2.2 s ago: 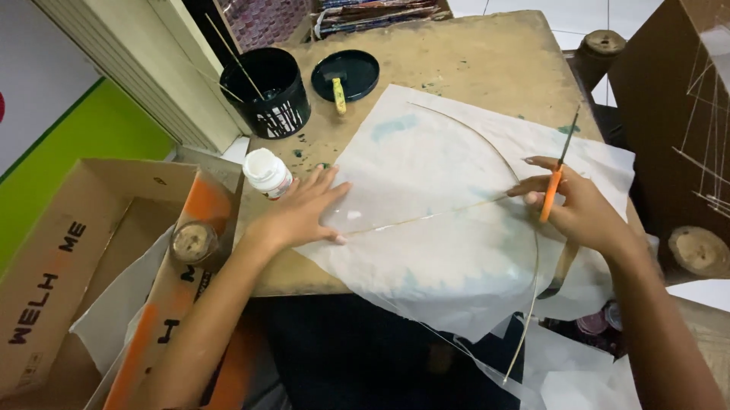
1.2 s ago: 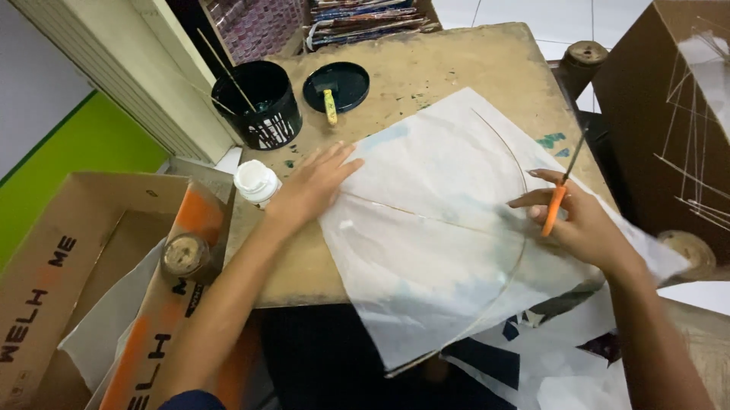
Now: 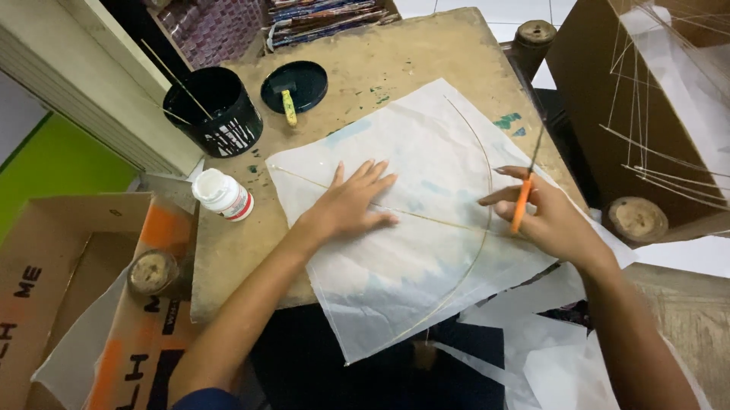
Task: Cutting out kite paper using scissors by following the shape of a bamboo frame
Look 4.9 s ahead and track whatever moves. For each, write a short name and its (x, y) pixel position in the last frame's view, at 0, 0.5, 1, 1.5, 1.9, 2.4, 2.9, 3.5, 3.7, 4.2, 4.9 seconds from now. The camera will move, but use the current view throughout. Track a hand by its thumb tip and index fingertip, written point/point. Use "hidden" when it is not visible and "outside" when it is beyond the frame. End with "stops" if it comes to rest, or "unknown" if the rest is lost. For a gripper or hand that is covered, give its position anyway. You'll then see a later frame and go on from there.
orange-handled scissors: (528, 180) (503, 175) (492, 177) (533, 214) (577, 250) (591, 287) (551, 330) (526, 362) (507, 339) (484, 356) (494, 334)
white kite paper with bamboo frame: (428, 218) (424, 217) (427, 215) (441, 187) (436, 186) (439, 195) (439, 187) (445, 187) (445, 188) (440, 194) (440, 192)
left hand: (398, 219)/(395, 175) (312, 194)/(300, 166) (298, 162)/(312, 142) (344, 110)/(364, 108) (458, 252)/(460, 209) (456, 289)/(479, 260) (431, 274)/(446, 254) (467, 275)/(481, 253) (464, 271)/(478, 252) (463, 283)/(477, 263) (464, 293)/(483, 268)
right hand: (497, 205)/(486, 202) (473, 199)/(470, 182) (462, 201)/(459, 185) (496, 235)/(498, 197) (534, 265)/(519, 252) (542, 304)/(527, 283) (503, 344)/(501, 296) (474, 382)/(467, 328) (465, 356)/(458, 317) (469, 373)/(443, 357) (485, 350)/(454, 337)

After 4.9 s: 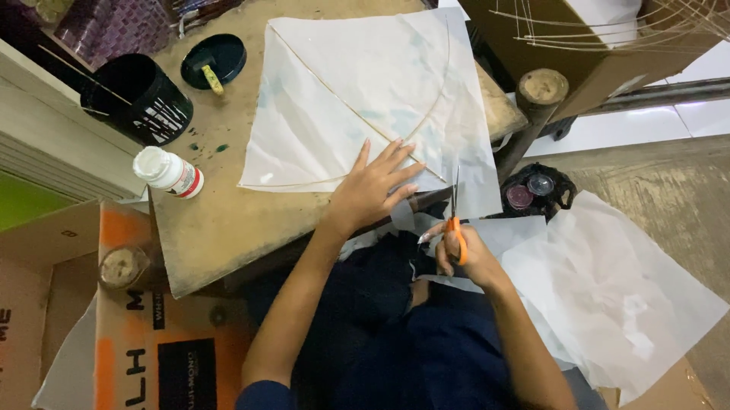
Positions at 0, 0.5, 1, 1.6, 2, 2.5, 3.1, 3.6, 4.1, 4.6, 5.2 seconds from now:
orange-handled scissors: (454, 220) (453, 217) (449, 217) (449, 215) (450, 214) (453, 209) (450, 205) (452, 205) (459, 212) (466, 208) (472, 224)
white kite paper with bamboo frame: (371, 105) (371, 105) (368, 106) (369, 105) (368, 104) (368, 106) (368, 105) (369, 108) (358, 122) stops
left hand: (417, 189)/(428, 164) (417, 189)/(427, 164) (417, 189)/(428, 165) (418, 189)/(428, 161) (417, 188)/(426, 164) (417, 190)/(426, 164) (418, 190)/(427, 163) (418, 193)/(425, 165) (419, 207)/(427, 176) (426, 186)/(429, 157) (427, 190)/(429, 158)
right hand: (448, 233)/(423, 239) (440, 235)/(425, 242) (438, 232)/(421, 237) (436, 230)/(418, 235) (436, 231)/(420, 236) (442, 222)/(422, 229) (435, 220)/(422, 225) (442, 216)/(421, 223) (451, 224)/(428, 228) (475, 215)/(436, 227) (492, 227)/(441, 244)

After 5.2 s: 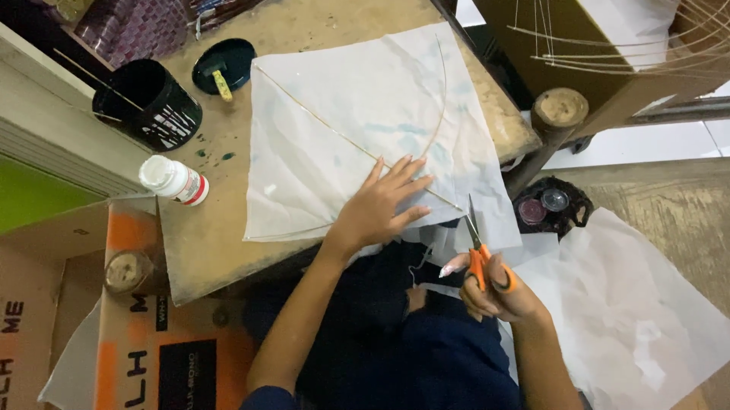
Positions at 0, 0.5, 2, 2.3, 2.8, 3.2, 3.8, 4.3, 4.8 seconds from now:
orange-handled scissors: (478, 247) (476, 236) (477, 241) (484, 237) (474, 232) (470, 230) (470, 224) (468, 226) (467, 219)
right hand: (498, 252)/(445, 265) (487, 243)/(448, 253) (498, 244)/(445, 260) (519, 229)/(449, 247) (466, 251)/(444, 248) (461, 251)/(446, 249) (455, 242)/(451, 257) (456, 249)/(454, 260) (454, 240)/(449, 252)

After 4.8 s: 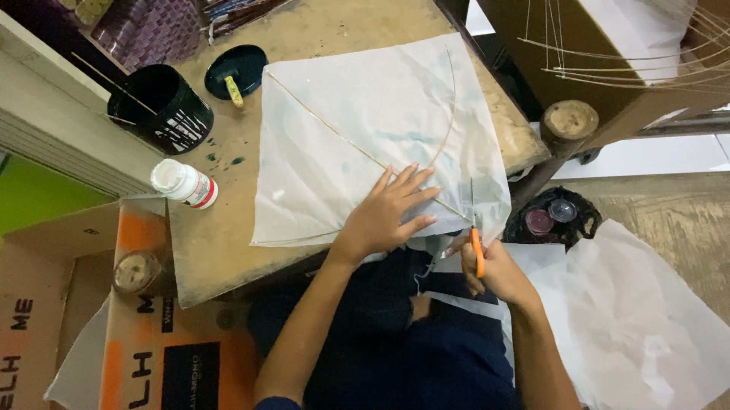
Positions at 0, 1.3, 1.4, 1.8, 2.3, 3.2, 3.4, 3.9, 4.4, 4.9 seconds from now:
orange-handled scissors: (474, 229) (480, 239) (480, 238) (478, 235) (476, 235) (473, 230) (472, 226) (471, 228) (489, 248) (516, 295)
white kite paper with bamboo frame: (375, 143) (366, 165) (365, 164) (366, 164) (367, 161) (367, 161) (364, 162) (364, 162) (363, 165) (363, 169)
left hand: (437, 221)/(444, 191) (428, 215)/(432, 182) (427, 216)/(432, 182) (426, 215)/(431, 177) (420, 212)/(427, 178) (416, 214)/(427, 183) (416, 218)/(425, 185) (415, 217)/(425, 186) (412, 218)/(425, 190) (412, 222)/(423, 195)
right hand: (462, 249)/(456, 261) (477, 258)/(451, 260) (477, 256)/(453, 257) (474, 255)/(451, 258) (471, 258)/(455, 263) (461, 257)/(471, 271) (463, 252)/(470, 261) (458, 259)/(470, 273) (489, 266)/(460, 275) (559, 317)/(484, 337)

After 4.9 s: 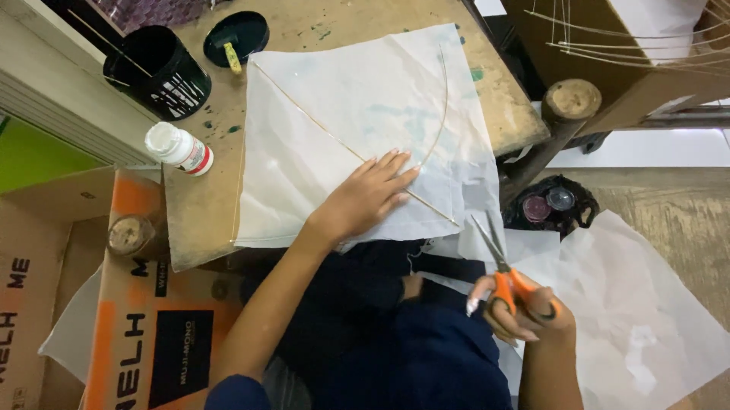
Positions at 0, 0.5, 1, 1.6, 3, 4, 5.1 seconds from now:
orange-handled scissors: (503, 270) (478, 240) (464, 223) (466, 216) (463, 212) stops
white kite paper with bamboo frame: (359, 141) (361, 144) (360, 151) (361, 157) (358, 161) (354, 174) (351, 171)
left hand: (405, 197)/(418, 171) (405, 202)/(418, 173) (404, 212)/(419, 181) (412, 203)/(422, 172) (412, 210)/(426, 181) (407, 226)/(418, 195) (424, 201)/(434, 163)
right hand: (543, 291)/(469, 310) (489, 253)/(449, 263) (457, 243)/(465, 267) (453, 242)/(468, 256) (446, 238)/(458, 251) (439, 235)/(439, 252) (444, 233)/(451, 250)

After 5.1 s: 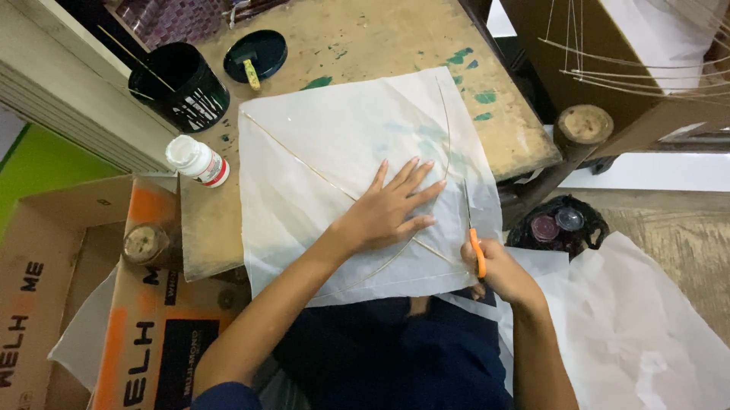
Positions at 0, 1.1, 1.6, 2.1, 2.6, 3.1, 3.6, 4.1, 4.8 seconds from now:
white kite paper with bamboo frame: (364, 190) (361, 197) (360, 197) (360, 199) (363, 205) stops
left hand: (436, 222)/(446, 184) (436, 235)/(448, 195) (436, 237)/(446, 196) (435, 243)/(447, 201) (433, 217)/(446, 167) (438, 195)/(448, 148) (439, 171)/(449, 133) (438, 175)/(447, 137) (437, 178)/(448, 136)
right hand: (454, 253)/(460, 271) (456, 238)/(463, 255) (454, 244)/(466, 258) (450, 245)/(462, 259) (456, 248)/(469, 258) (458, 244)/(466, 259) (457, 243)/(463, 259) (457, 244)/(468, 261) (456, 243)/(472, 258)

